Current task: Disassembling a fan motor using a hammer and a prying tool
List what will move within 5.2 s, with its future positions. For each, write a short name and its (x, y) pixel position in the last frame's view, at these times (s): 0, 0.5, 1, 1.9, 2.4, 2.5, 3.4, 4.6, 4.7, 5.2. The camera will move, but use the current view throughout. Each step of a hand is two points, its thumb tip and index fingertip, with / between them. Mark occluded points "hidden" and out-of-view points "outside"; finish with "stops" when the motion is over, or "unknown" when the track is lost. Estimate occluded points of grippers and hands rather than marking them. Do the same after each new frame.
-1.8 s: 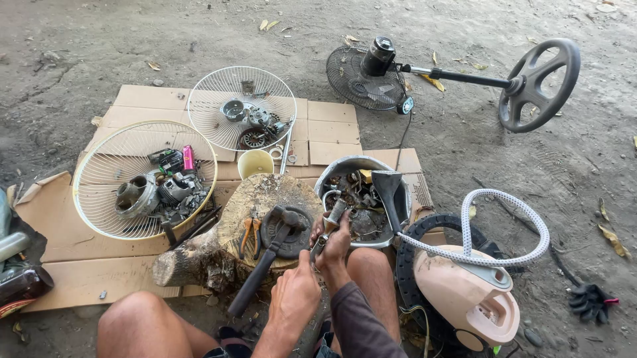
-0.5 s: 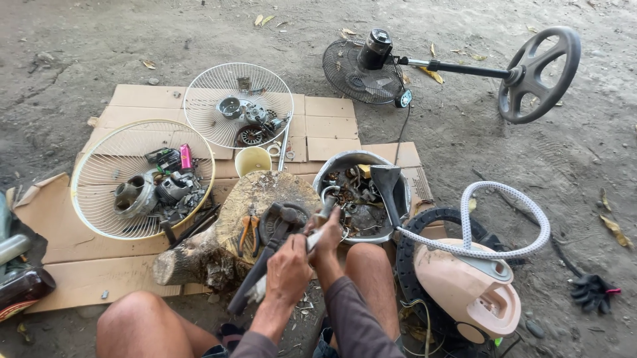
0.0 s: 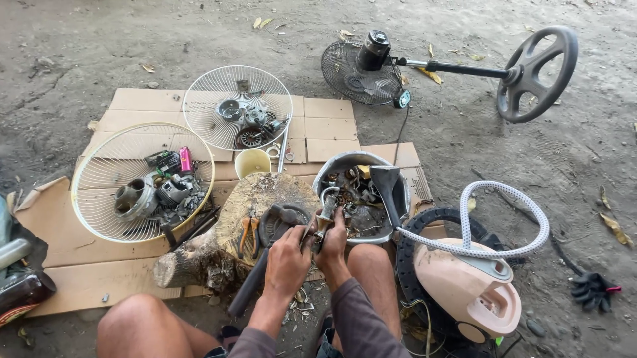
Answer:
brass and grey metal valve fitting: (324, 218) (331, 221) (334, 222) (333, 221) (334, 218) (334, 216) (318, 161) (318, 160) (316, 158) (318, 164)
long steel knife: (304, 239) (296, 307) (307, 315) (308, 314) (315, 302) (317, 293) (294, 232) (295, 224) (295, 214) (291, 222)
left hand: (310, 240)/(309, 231) (309, 262)/(314, 268) (317, 262)/(325, 267) (317, 262)/(321, 266) (320, 255)/(324, 256) (320, 255)/(325, 256) (302, 195)/(307, 208) (302, 193)/(310, 201) stops
right hand: (341, 208)/(319, 212) (352, 206)/(325, 211) (352, 209)/(325, 215) (351, 208)/(321, 218) (353, 204)/(325, 211) (354, 204)/(323, 211) (338, 145)/(311, 151) (343, 139)/(315, 150) (339, 139)/(313, 149) (345, 147)/(322, 155)

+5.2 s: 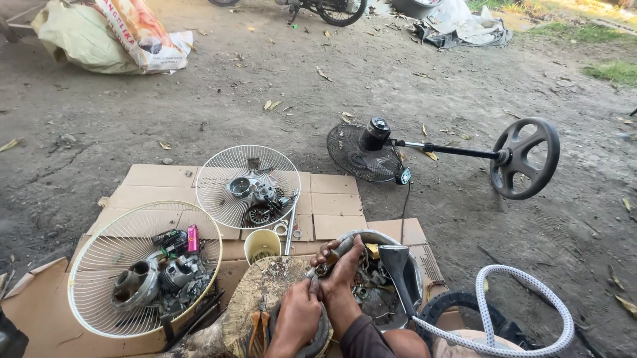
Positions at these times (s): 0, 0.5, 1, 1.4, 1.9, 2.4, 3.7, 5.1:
brass and grey metal valve fitting: (333, 256) (340, 257) (335, 258) (345, 253) (342, 254) (346, 254) (338, 256) (333, 257)
long steel knife: (306, 323) (311, 330) (309, 329) (313, 330) (310, 337) (311, 338) (308, 333) (297, 335)

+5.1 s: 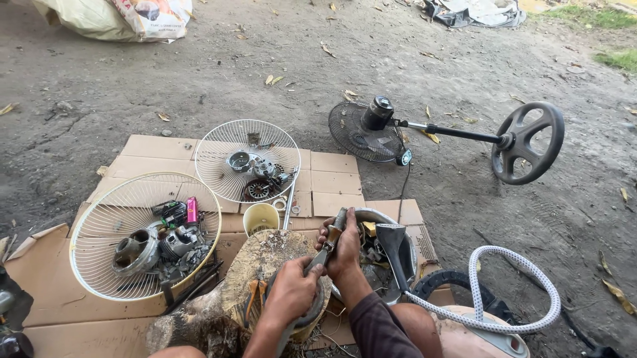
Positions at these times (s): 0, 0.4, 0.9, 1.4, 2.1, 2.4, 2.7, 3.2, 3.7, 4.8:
long steel knife: (298, 303) (296, 295) (300, 308) (304, 302) (305, 316) (305, 316) (305, 304) (309, 306) (308, 305) (305, 296)
left hand: (319, 271)/(320, 263) (311, 272)/(314, 272) (318, 277)/(322, 281) (320, 279)/(318, 284) (322, 279)/(325, 279) (319, 276)/(317, 270) (318, 274)/(320, 276) (327, 277)/(327, 285) (320, 272)/(324, 280) (317, 274)/(315, 282)
right hand: (356, 210)/(332, 221) (346, 212)/(325, 229) (365, 215)/(340, 225) (359, 220)/(338, 227) (367, 213)/(340, 225) (365, 215)/(338, 225) (365, 216)/(340, 226) (372, 214)/(345, 226) (361, 213)/(337, 225) (361, 207)/(332, 224)

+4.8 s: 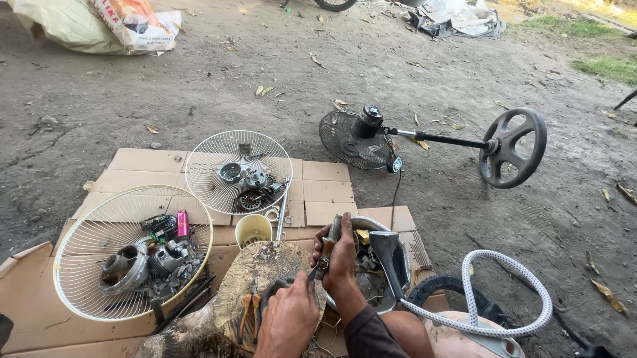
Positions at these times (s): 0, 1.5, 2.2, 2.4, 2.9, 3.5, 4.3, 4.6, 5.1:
long steel knife: (298, 308) (293, 311) (282, 313) (272, 319) (282, 309) (285, 313) (290, 313) stops
left hand: (309, 285)/(308, 293) (310, 283)/(312, 299) (306, 283)/(307, 280) (298, 285)/(304, 279) (301, 292)/(301, 306) (306, 291)/(304, 300) (308, 284)/(311, 295) (304, 288)/(304, 292) (311, 283)/(312, 300)
right hand: (352, 216)/(323, 234) (351, 216)/(323, 237) (336, 221)/(318, 239) (334, 222)/(313, 243) (345, 220)/(322, 239) (349, 219)/(321, 239) (350, 223)/(320, 242) (350, 226)/(321, 241) (355, 221)/(328, 241)

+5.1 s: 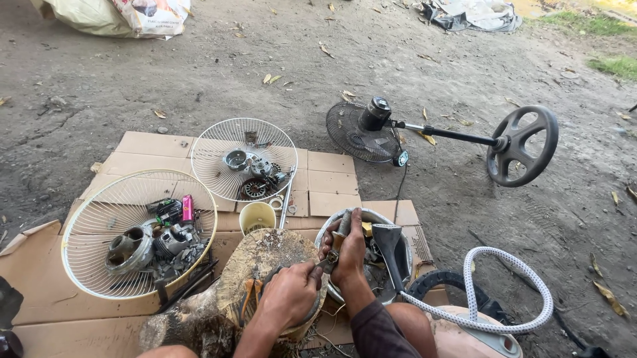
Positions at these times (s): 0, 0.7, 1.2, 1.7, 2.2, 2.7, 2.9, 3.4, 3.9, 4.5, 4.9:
brass and grey metal valve fitting: (339, 236) (332, 239) (333, 237) (320, 243) (321, 242) (335, 240) (333, 242) (333, 240) (340, 238) (337, 238) (327, 239)
long steel knife: (297, 296) (293, 299) (297, 298) (282, 296) (286, 299) (278, 295) (287, 287) (292, 286) (300, 291) (295, 287) (266, 281)
left hand: (317, 271)/(317, 287) (313, 269)/(315, 282) (314, 265)/(319, 278) (304, 274)/(308, 283) (302, 269)/(301, 260) (306, 269)/(302, 270) (314, 263)/(308, 249) (314, 260)/(310, 260) (324, 271)/(324, 266) (323, 275)/(326, 250) (306, 261)/(315, 245)
right hand: (363, 211)/(335, 229) (356, 213)/(327, 231) (362, 217)/(332, 226) (335, 217)/(310, 241) (338, 215)/(314, 235) (363, 219)/(333, 229) (361, 222)/(333, 231) (360, 223)/(328, 231) (370, 223)/(337, 231) (365, 219)/(337, 227) (351, 215)/(327, 226)

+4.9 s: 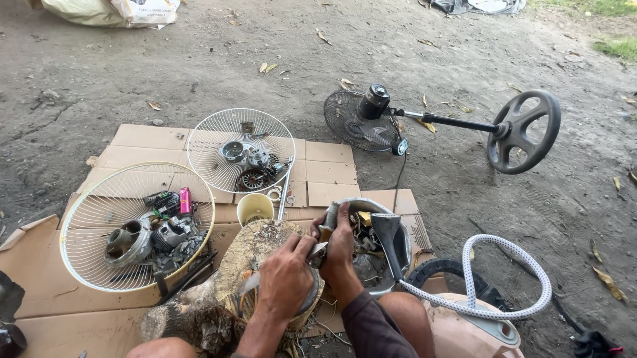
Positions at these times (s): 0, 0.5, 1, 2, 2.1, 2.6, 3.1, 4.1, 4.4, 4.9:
brass and grey metal valve fitting: (325, 231) (323, 242) (332, 237) (338, 232) (339, 232) (343, 233) (347, 234) (313, 253) (304, 256) (253, 230)
long steel knife: (265, 273) (226, 254) (267, 272) (273, 273) (275, 268) (274, 272) (290, 290) (277, 300) (260, 302) (252, 287)
left hand: (305, 253)/(313, 237) (267, 231)/(267, 219) (307, 254)/(309, 249) (309, 258)/(311, 253) (314, 257)/(316, 250) (304, 251)/(310, 238) (316, 258)/(315, 266) (300, 248)/(303, 246) (307, 268)/(307, 271) (261, 228)/(268, 245)
right hand: (350, 206)/(325, 218) (338, 217)/(316, 237) (352, 206)/(327, 230) (363, 209)/(335, 222) (365, 209)/(336, 222) (370, 211)/(345, 222) (374, 210)/(344, 227) (325, 225)/(309, 246) (311, 239)/(306, 236) (285, 301)/(293, 276)

